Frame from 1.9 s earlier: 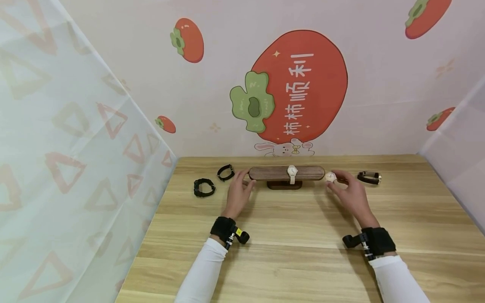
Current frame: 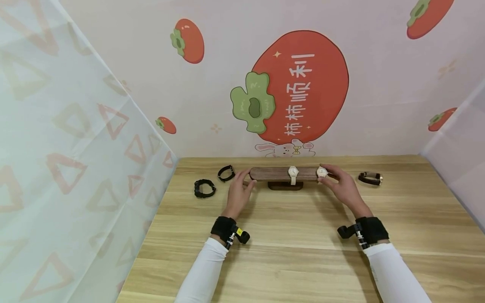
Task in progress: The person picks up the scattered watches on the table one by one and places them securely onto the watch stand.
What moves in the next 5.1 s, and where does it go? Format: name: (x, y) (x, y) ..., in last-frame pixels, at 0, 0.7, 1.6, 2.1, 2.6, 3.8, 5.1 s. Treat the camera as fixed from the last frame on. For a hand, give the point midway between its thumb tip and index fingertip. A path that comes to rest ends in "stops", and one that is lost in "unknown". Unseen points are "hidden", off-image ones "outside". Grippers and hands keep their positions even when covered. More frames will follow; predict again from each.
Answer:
cream watch with white dial: (321, 173) (320, 173) (317, 172) (314, 172) (312, 172) (306, 173) (304, 173)
right hand: (318, 172) (316, 171) (313, 171) (311, 172) (308, 172) (301, 173) (301, 172)

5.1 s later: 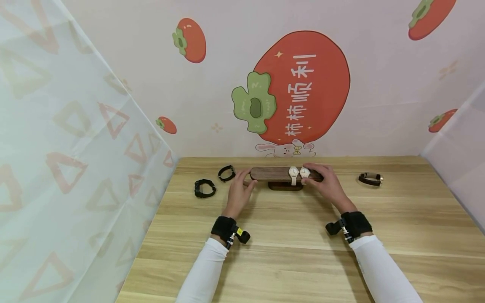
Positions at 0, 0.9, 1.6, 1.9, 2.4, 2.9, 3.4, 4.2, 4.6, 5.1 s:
silver-faced watch with dark brown strap: (371, 179) (371, 179) (372, 179) (371, 179) (369, 180) (368, 181) (363, 181) (361, 182) (354, 184) (346, 186)
left hand: (251, 175) (245, 183) (244, 196) (244, 197) (244, 198) (244, 199) (244, 199) (244, 201) (245, 200) (249, 199)
right hand: (301, 173) (329, 178) (371, 179) (373, 177) (374, 180) (373, 181) (367, 182) (358, 182) (351, 184) (342, 186)

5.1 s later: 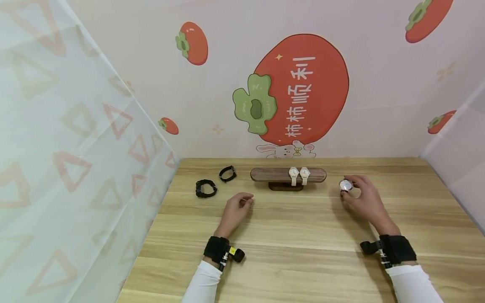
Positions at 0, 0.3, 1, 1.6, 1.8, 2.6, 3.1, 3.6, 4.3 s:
silver-faced watch with dark brown strap: (346, 186) (338, 187) (323, 192) (311, 196) (306, 197) (295, 200) (294, 200) (295, 201) (301, 194)
left hand: (250, 199) (253, 199) (264, 198) (274, 198) (279, 198) (290, 200) (290, 201) (290, 202) (270, 185)
right hand: (342, 186) (336, 188) (321, 192) (308, 196) (303, 197) (292, 201) (292, 201) (292, 203) (298, 195)

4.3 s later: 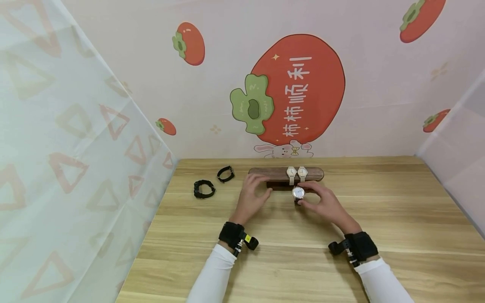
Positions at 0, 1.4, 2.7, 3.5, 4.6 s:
silver-faced watch with dark brown strap: (299, 194) (329, 179) (322, 173) (319, 172) (315, 173)
left hand: (268, 185) (251, 175) stops
right hand: (296, 194) (326, 181) (319, 173) (317, 173) (314, 173)

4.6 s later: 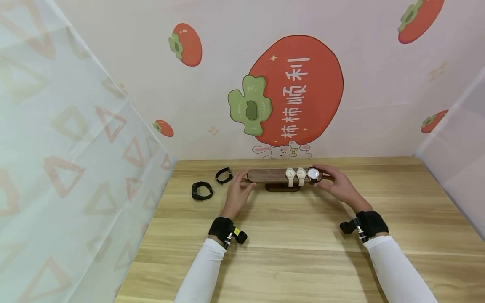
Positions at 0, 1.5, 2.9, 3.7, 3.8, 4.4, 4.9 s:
slim black watch with dark dial: (224, 176) (228, 175) (229, 176) (231, 176) (232, 176) (240, 175) (246, 175)
left hand: (249, 177) (226, 172) (227, 175) (230, 176) (230, 176) (237, 174) (244, 175)

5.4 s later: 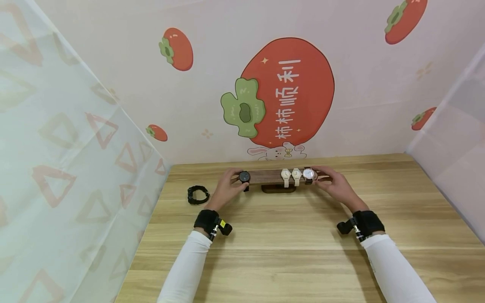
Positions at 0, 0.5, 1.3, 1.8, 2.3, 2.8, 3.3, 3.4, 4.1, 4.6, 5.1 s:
slim black watch with dark dial: (244, 178) (247, 178) (251, 178) (251, 177) (254, 177) (257, 177) (261, 177) (263, 176) (266, 176) (269, 176) (272, 175)
left hand: (243, 178) (245, 178) (250, 178) (250, 178) (252, 178) (255, 178) (260, 178) (261, 178) (265, 177) (268, 176) (271, 177)

